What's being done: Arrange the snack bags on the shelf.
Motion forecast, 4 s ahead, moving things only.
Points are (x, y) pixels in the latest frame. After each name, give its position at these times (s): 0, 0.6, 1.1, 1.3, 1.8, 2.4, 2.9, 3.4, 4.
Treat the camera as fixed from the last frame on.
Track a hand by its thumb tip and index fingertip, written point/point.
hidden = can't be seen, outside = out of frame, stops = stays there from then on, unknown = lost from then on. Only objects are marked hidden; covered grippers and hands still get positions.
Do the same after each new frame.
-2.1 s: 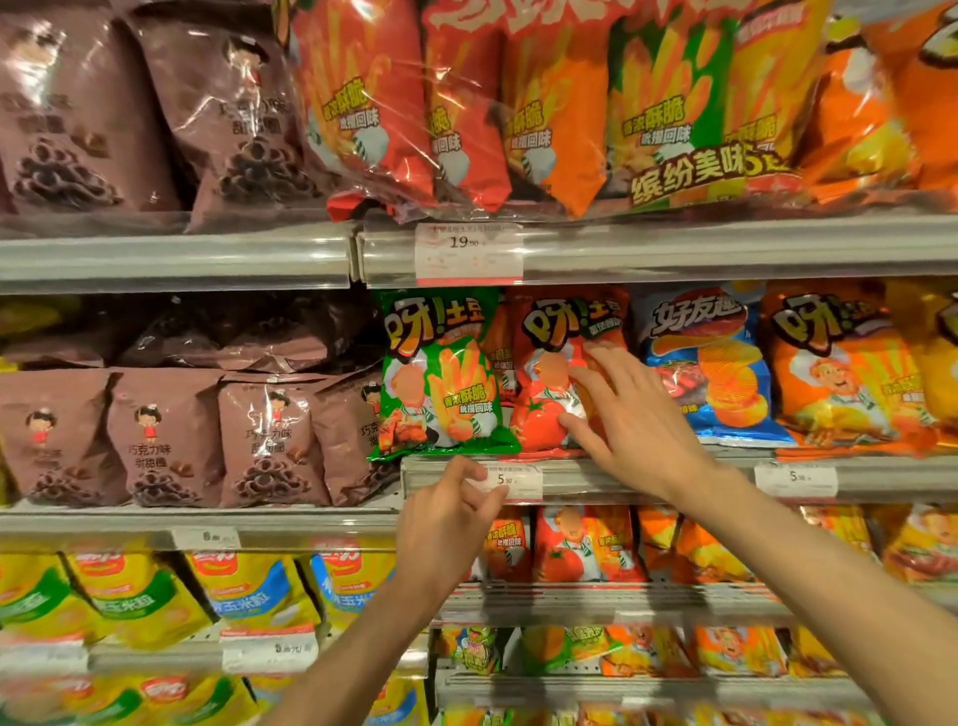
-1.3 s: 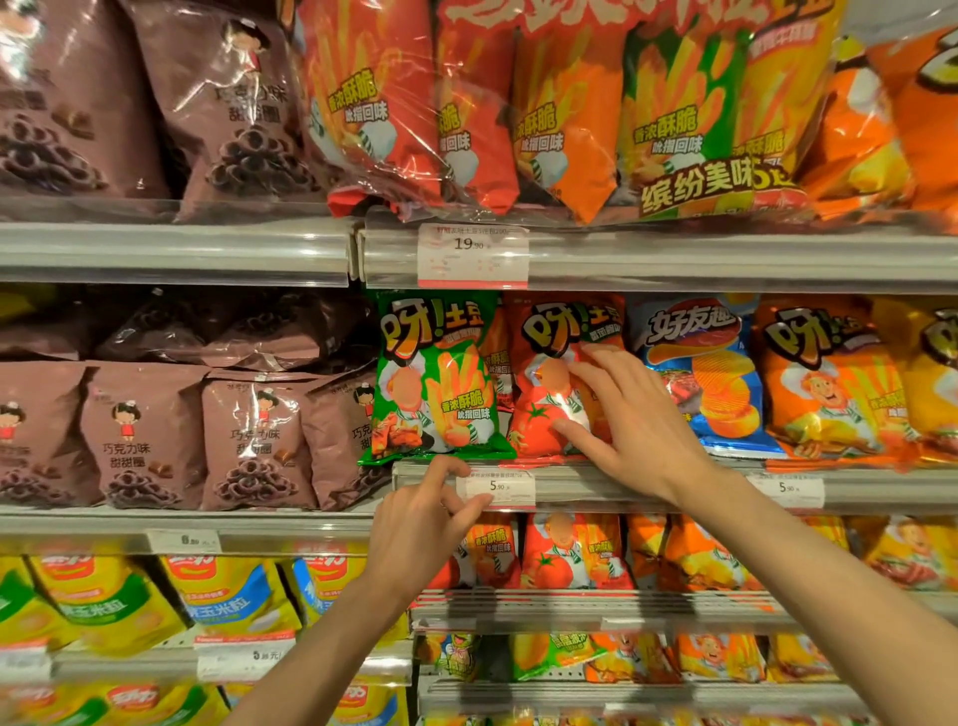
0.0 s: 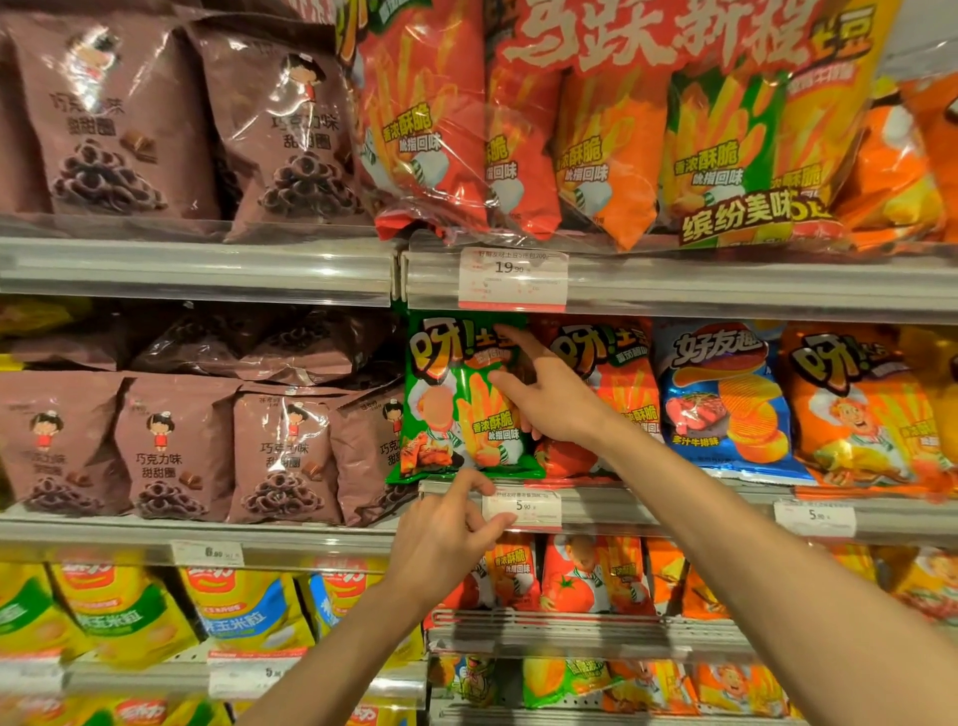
left hand: (514, 508)/(489, 487) (513, 508)/(490, 486) (532, 513)/(516, 484) (530, 514)/(513, 485) (528, 514)/(513, 487) (530, 514)/(515, 487) (530, 511)/(516, 486) (531, 511)/(517, 487) (524, 524)/(514, 495)
right hand: (493, 371)/(499, 323) (504, 370)/(524, 317) (627, 409)/(650, 365) (615, 402)/(652, 347) (606, 408)/(639, 346) (627, 364)/(611, 389) (623, 357)/(622, 371) (624, 362)/(614, 375) (617, 485)/(658, 434)

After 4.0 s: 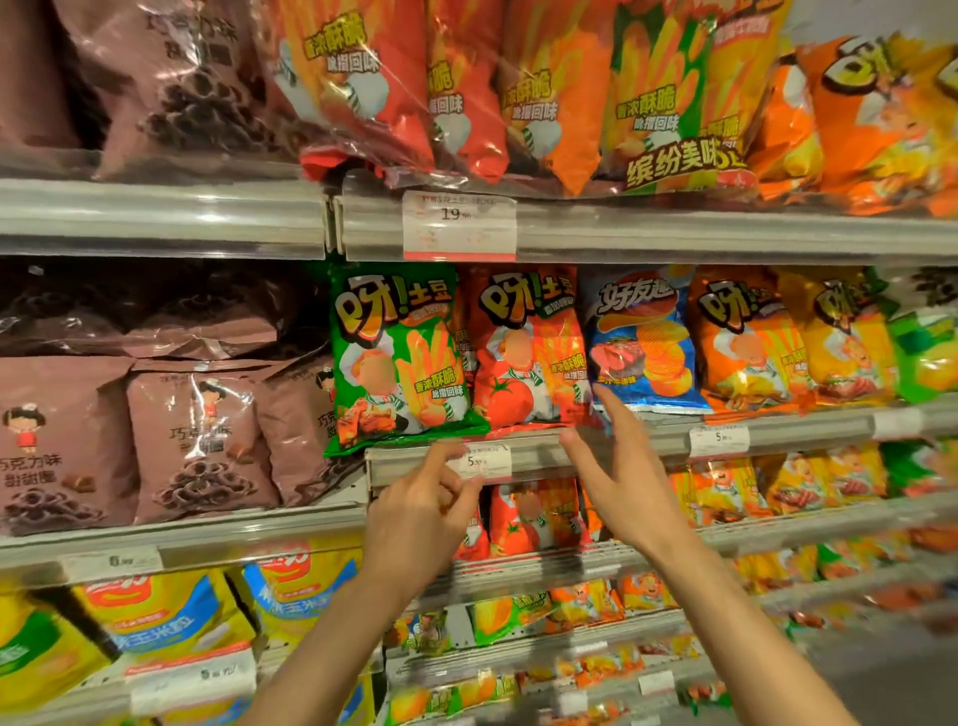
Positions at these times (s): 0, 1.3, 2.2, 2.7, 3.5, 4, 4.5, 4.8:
left hand: (479, 479)/(466, 453) (709, 464)/(711, 436) (703, 462)/(695, 429) (700, 461)/(693, 428) (707, 454)/(700, 420) (710, 454)/(701, 421) (716, 452)/(710, 425) (719, 452)/(715, 423)
right hand: (566, 431)/(597, 380) (805, 462)/(804, 434) (781, 413)/(774, 392) (679, 332)/(693, 318) (692, 332)/(681, 276) (734, 325)/(723, 297) (782, 337)/(794, 312) (786, 336)/(794, 312)

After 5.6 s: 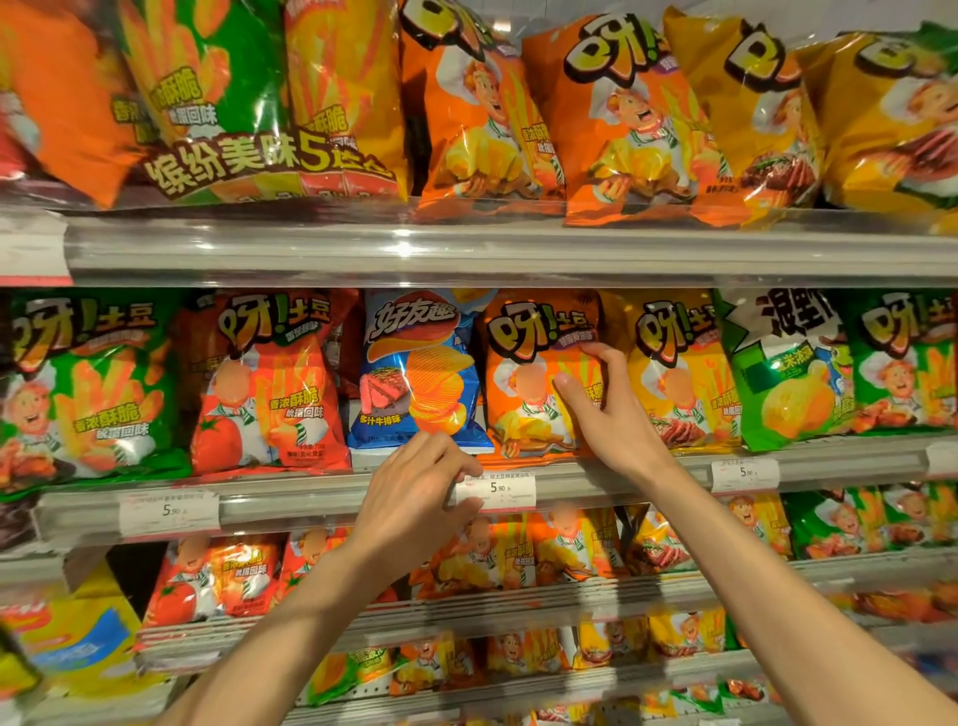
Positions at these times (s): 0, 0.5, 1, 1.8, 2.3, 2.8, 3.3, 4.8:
yellow potato stick bag: (678, 371) (678, 371) (678, 371) (678, 371) (678, 371) (678, 371) (678, 371) (659, 371)
left hand: (481, 503)/(480, 467) (484, 500)/(481, 464) (482, 500)/(477, 465) (561, 621)/(547, 571) (749, 579)/(712, 542) (744, 492)/(726, 472) (738, 485)/(722, 463) (735, 488)/(725, 458)
right hand: (561, 377)/(581, 348) (542, 393)/(582, 344) (550, 404)/(597, 351) (670, 652)/(686, 593) (882, 579)/(866, 546) (856, 487)/(836, 475) (777, 480)/(764, 459) (704, 349)/(710, 321)

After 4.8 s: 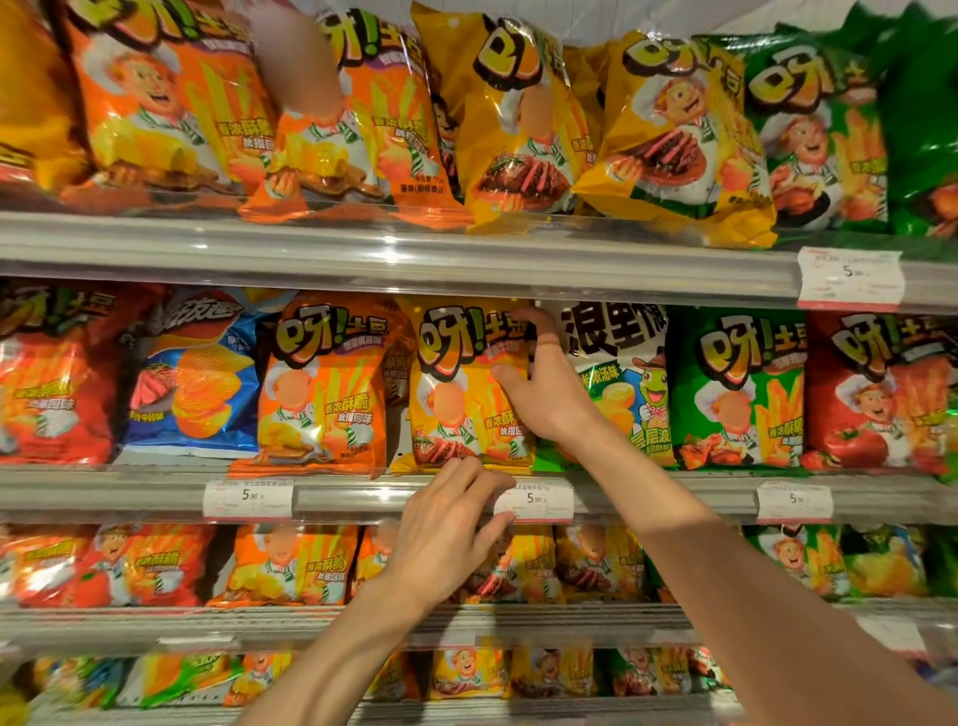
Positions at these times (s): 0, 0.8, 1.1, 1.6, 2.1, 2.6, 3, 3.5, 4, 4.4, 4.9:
left hand: (512, 516)/(508, 482) (511, 515)/(507, 487) (518, 518)/(515, 493) (521, 520)/(516, 491) (521, 518)/(514, 485) (526, 514)/(516, 483) (533, 594)/(519, 538) (640, 645)/(614, 602) (826, 593)/(782, 559) (791, 519)/(770, 490) (778, 519)/(765, 484)
right hand: (497, 363)/(520, 335) (506, 372)/(510, 326) (651, 387)/(660, 354) (608, 395)/(662, 335) (609, 395)/(662, 350) (619, 446)/(671, 391) (615, 641)/(639, 579) (760, 663)/(744, 630) (953, 623)/(931, 586) (878, 529)/(870, 502) (841, 507)/(829, 481)

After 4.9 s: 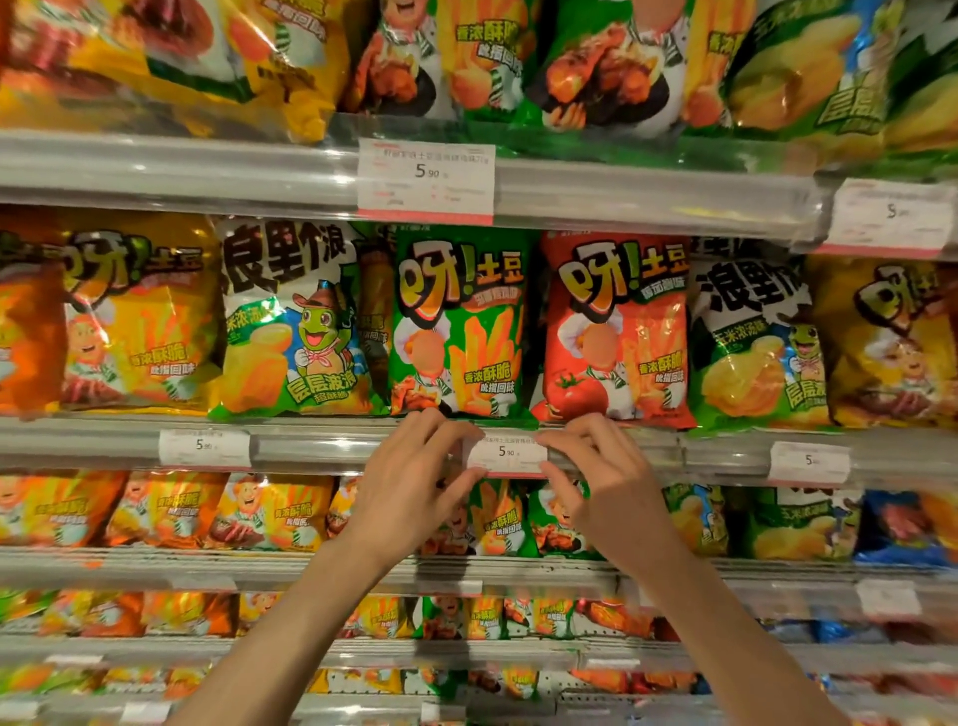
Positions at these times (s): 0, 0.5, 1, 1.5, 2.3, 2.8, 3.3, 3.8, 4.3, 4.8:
left hand: (480, 473)/(472, 435) (481, 471)/(474, 435) (480, 473)/(474, 435) (480, 474)/(474, 437) (504, 472)/(499, 437) (510, 470)/(503, 435) (510, 472)/(503, 436) (508, 474)/(500, 437) (513, 570)/(502, 512) (668, 595)/(647, 547)
right hand: (550, 461)/(548, 434) (552, 463)/(546, 436) (528, 358)/(551, 302) (481, 334)/(507, 259) (644, 323)/(660, 295) (655, 308)/(646, 318) (661, 300)/(644, 322) (626, 380)/(660, 347) (594, 624)/(628, 555) (759, 614)/(766, 561)

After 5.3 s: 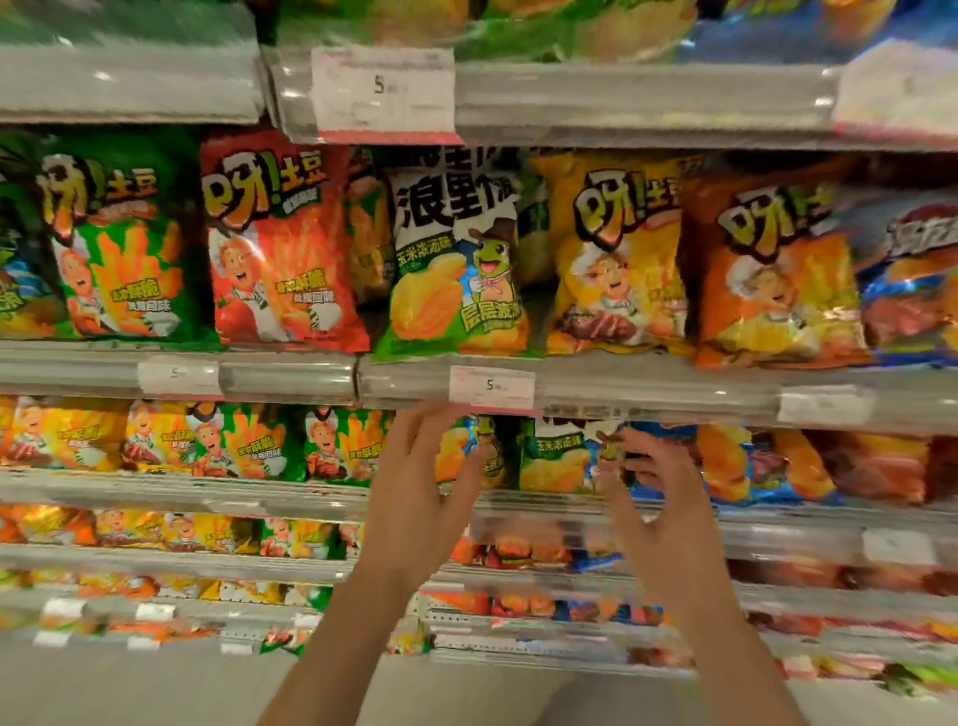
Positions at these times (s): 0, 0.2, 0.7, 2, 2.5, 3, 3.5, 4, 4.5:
yellow potato stick bag: (617, 254) (617, 254) (617, 254) (617, 254) (617, 254) (617, 254) (598, 267) stops
left hand: (481, 450)/(472, 411) (482, 415)/(470, 373) (471, 407)/(465, 368) (481, 409)/(474, 368) stops
right hand: (601, 475)/(616, 434) (594, 431)/(595, 402) (532, 398)/(533, 370) (460, 285)/(492, 203) (451, 279)/(493, 195) (639, 254)/(668, 219) (606, 273)/(661, 232) (613, 260)/(650, 244) (615, 266)/(630, 254)

